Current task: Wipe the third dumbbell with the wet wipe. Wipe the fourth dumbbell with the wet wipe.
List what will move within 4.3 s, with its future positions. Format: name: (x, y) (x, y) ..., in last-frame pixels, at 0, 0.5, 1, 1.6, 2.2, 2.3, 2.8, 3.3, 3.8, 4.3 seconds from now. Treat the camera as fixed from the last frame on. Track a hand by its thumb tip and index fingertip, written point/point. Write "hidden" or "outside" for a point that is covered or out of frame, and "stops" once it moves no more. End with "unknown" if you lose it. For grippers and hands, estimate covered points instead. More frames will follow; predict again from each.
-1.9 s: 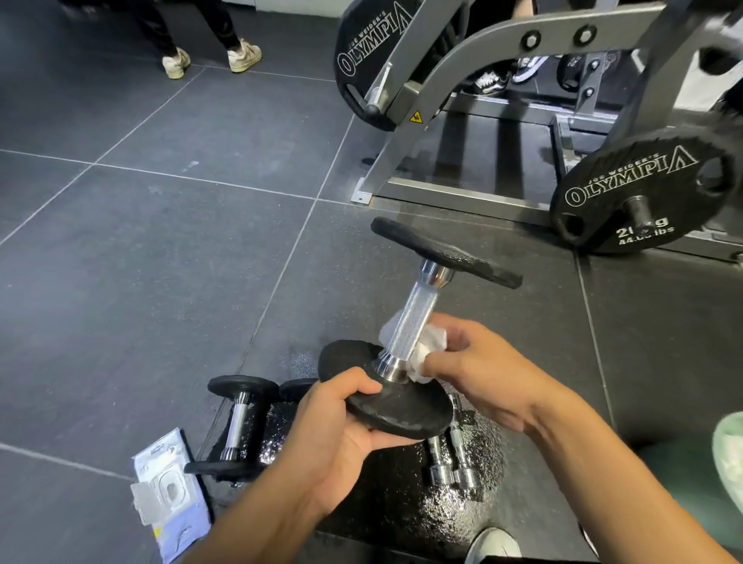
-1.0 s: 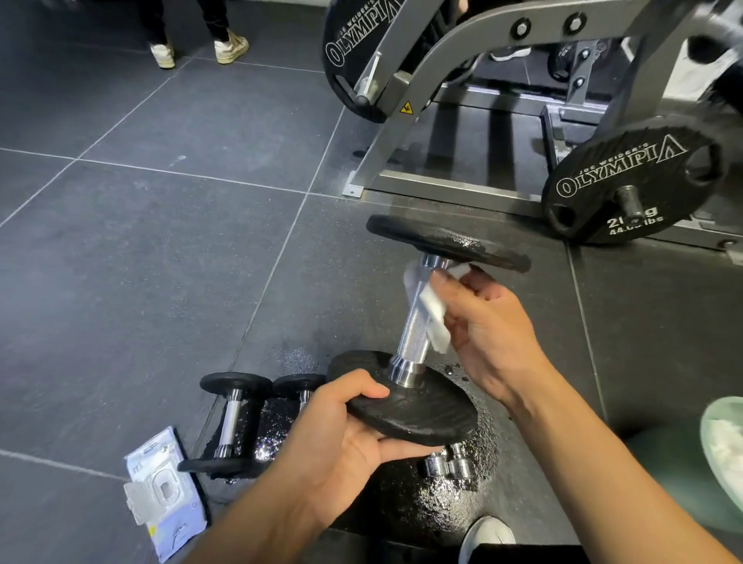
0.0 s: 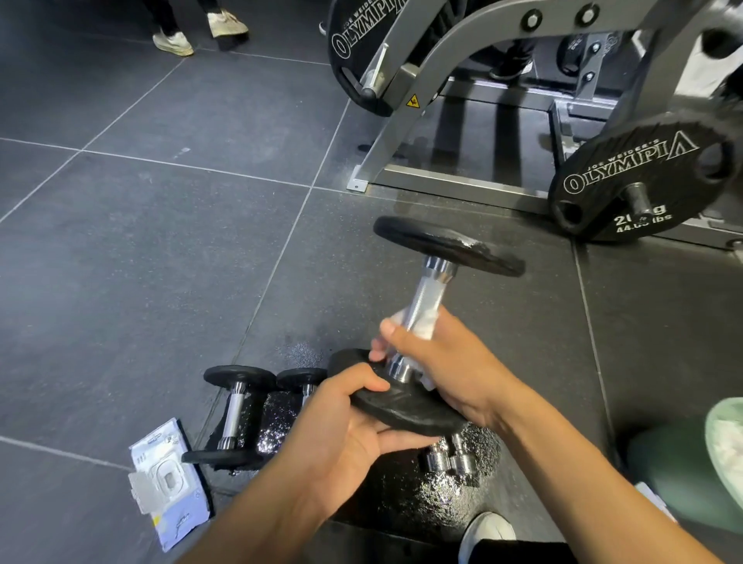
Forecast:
black plate dumbbell with chrome handle: (421, 316) (398, 348) (397, 400) (385, 415) stops
small chrome dumbbell: (437, 451) (437, 451) (437, 451) (437, 451) (437, 451) (441, 418) (442, 416) (534, 395) (493, 444) (454, 417)
white wet wipe: (416, 328) (432, 360) (480, 339) (496, 336) (526, 338) (524, 335) (532, 330) (517, 324) (455, 321) (420, 314)
left hand: (397, 391)/(424, 378) (385, 401)/(397, 399) (401, 443)/(401, 441) (377, 441)/(381, 456) (436, 416)/(414, 414) (438, 430)/(418, 431) (439, 425)/(424, 417) (490, 406)/(476, 404) (453, 410)/(433, 430) (457, 401)/(439, 398)
right hand: (385, 325)/(388, 331) (420, 344)/(404, 354) (473, 324)/(458, 339) (499, 325)/(493, 340) (526, 325)/(515, 343) (523, 323)/(514, 344) (530, 316)/(522, 335) (534, 291)/(494, 308) (499, 304)/(436, 288) (460, 274)/(408, 281)

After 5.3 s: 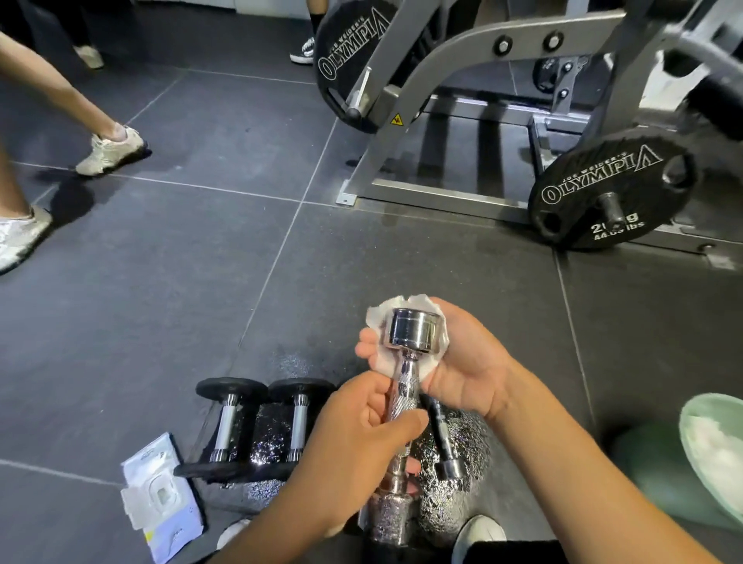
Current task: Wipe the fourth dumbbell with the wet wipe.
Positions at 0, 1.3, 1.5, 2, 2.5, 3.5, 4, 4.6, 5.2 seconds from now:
small chrome dumbbell: (402, 413) (391, 384) (382, 391) (321, 400) (288, 353) (306, 343) (304, 333) (301, 334) (300, 341)
white wet wipe: (406, 335) (389, 357) (379, 382) (350, 391) (366, 375) (382, 400) (401, 348) (397, 355) (436, 312)
left hand: (427, 414)/(419, 409) (352, 337)/(373, 365) (347, 312)/(353, 337) (369, 333)/(364, 339) (293, 282)/(283, 292) (270, 280)/(274, 295) (262, 282)/(262, 302) (268, 284)/(261, 306) (273, 288)/(262, 311)
right hand: (397, 305)/(363, 326) (370, 340)/(366, 351) (358, 348)/(354, 361) (322, 393)/(328, 405) (354, 374)/(340, 373) (382, 332)/(335, 368) (403, 332)/(363, 322) (414, 343)/(398, 318) (450, 300)/(454, 302)

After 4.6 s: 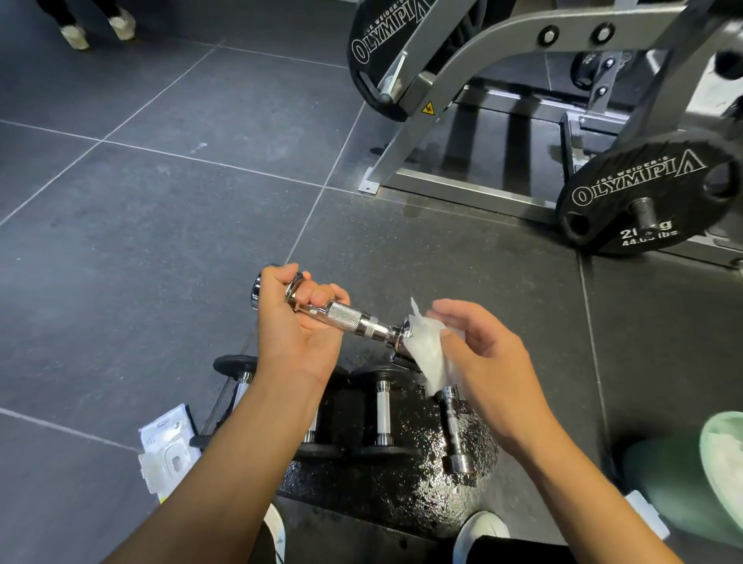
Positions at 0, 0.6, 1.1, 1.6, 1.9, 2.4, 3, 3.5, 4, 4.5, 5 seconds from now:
small chrome dumbbell: (345, 317) (344, 325) (344, 328) (341, 324) (350, 327) (349, 319) (352, 318) (352, 318) (364, 323) (380, 354) (415, 353)
white wet wipe: (427, 347) (470, 307) (439, 318) (388, 354) (394, 353) (405, 352) (417, 372) (413, 342) (414, 383) (380, 385) (412, 355)
left hand: (302, 265)/(295, 287) (307, 270)/(296, 292) (310, 274)/(298, 293) (302, 272)/(293, 294) (313, 273)/(307, 291) (308, 267)/(304, 286) (307, 272)/(304, 291) (314, 270)/(308, 289) (327, 261)/(329, 268) (395, 268)/(401, 283) (404, 305)/(431, 340)
right hand: (445, 336)/(430, 309) (485, 295)/(490, 297) (459, 305)/(472, 310) (420, 360)/(407, 342) (369, 357)/(385, 345) (407, 320)/(400, 326) (421, 316)/(403, 334) (417, 314)/(415, 331) (387, 335)/(381, 362) (350, 352)/(356, 351) (392, 300)/(390, 314)

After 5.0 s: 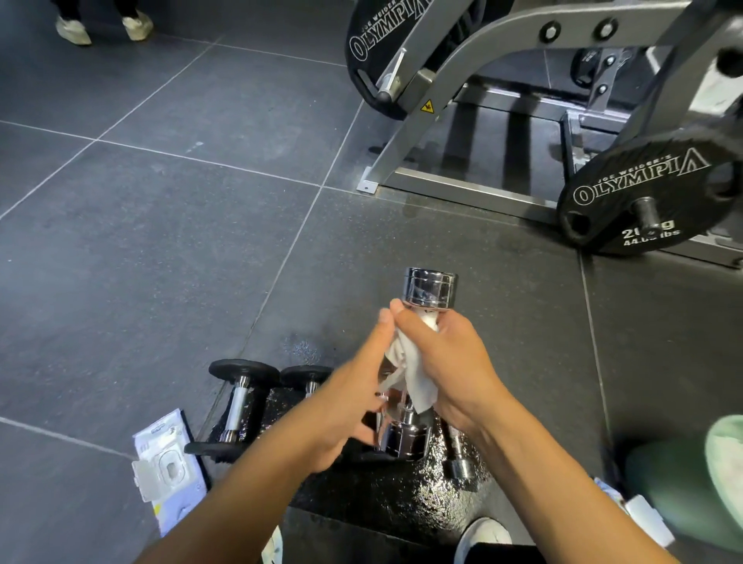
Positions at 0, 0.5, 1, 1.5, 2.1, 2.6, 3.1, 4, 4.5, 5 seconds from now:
small chrome dumbbell: (416, 361) (451, 344) (455, 367) (442, 361) (391, 369) (439, 405) (430, 414) (458, 409) (413, 383) (398, 431)
white wet wipe: (412, 363) (438, 348) (452, 365) (442, 349) (476, 314) (449, 331) (455, 351) (468, 330) (406, 331) (387, 378)
left hand: (404, 311)/(433, 347) (458, 419)/(410, 342) (467, 461)/(482, 449) (457, 409)/(447, 410) (432, 394)/(411, 395) (450, 422)/(430, 431) (446, 438)/(428, 436) (473, 440)/(468, 445) (424, 410)/(439, 410) (418, 452)/(434, 435)
right hand: (391, 305)/(389, 320) (426, 295)/(447, 307) (425, 292)/(445, 305) (426, 297)/(435, 298) (491, 302)/(490, 283) (449, 303)/(444, 327) (448, 323)/(440, 339) (492, 284)/(451, 305) (414, 311)/(385, 319) (382, 363)/(356, 365)

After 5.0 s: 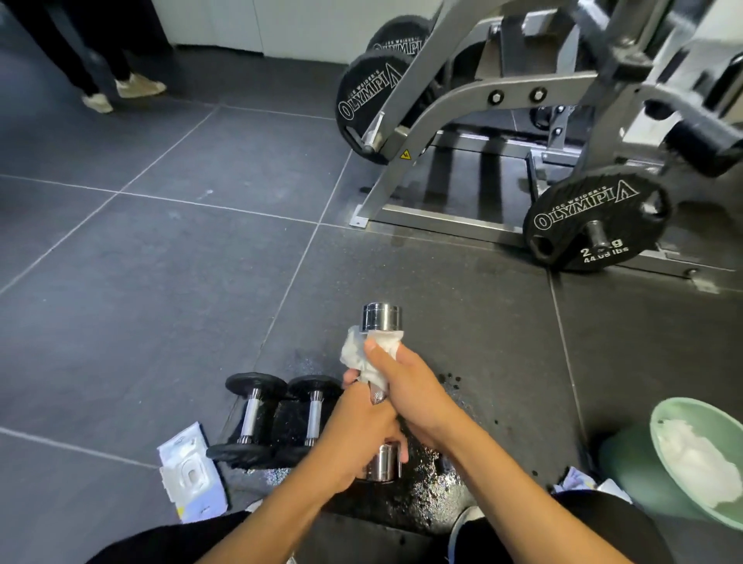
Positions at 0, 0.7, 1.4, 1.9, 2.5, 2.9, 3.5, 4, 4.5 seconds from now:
small chrome dumbbell: (378, 391) (359, 469) (367, 470) (375, 440) (385, 436) (396, 435) (401, 422) (389, 438) (420, 426)
white wet wipe: (369, 354) (340, 421) (367, 429) (378, 401) (388, 399) (389, 391) (384, 380) (383, 401) (418, 404)
left hand: (393, 407)/(405, 394) (381, 487)/(389, 493) (388, 465)/(405, 472) (402, 429)/(420, 445) (404, 424)/(426, 436) (427, 455)/(408, 467) (428, 464)/(414, 428) (378, 414)/(376, 429) (448, 380)/(438, 413)
right hand: (365, 342)/(348, 347) (332, 406)/(321, 422) (370, 412)/(346, 423) (379, 391)/(355, 387) (389, 398)/(369, 380) (388, 382)/(368, 390) (382, 367)/(363, 378) (372, 398)/(354, 407) (405, 388)/(397, 409)

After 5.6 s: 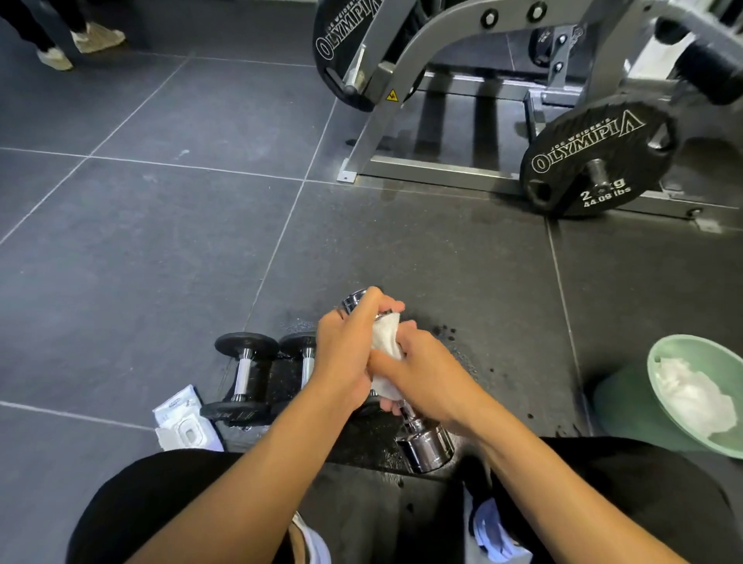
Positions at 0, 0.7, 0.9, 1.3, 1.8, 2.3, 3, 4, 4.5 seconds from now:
small chrome dumbbell: (396, 378) (382, 364) (369, 348) (341, 327) (341, 318) (346, 309) (349, 318) (352, 319) (381, 346)
white wet wipe: (385, 349) (378, 385) (387, 373) (418, 376) (386, 338) (419, 346) (391, 362) (417, 323) (385, 352)
left hand: (394, 307)/(398, 320) (362, 275)/(376, 285) (346, 264)/(356, 273) (295, 248)/(305, 258) (291, 254)/(297, 268) (291, 253)/(300, 265) (298, 257)/(306, 273) (302, 268)/(307, 285) (370, 274)/(370, 286)
right hand: (370, 360)/(372, 368) (373, 397)/(361, 417) (388, 370)/(378, 395) (433, 354)/(402, 386) (384, 368)/(378, 319) (439, 308)/(385, 321) (411, 325)/(364, 348) (431, 331)/(407, 337) (376, 337)/(376, 351)

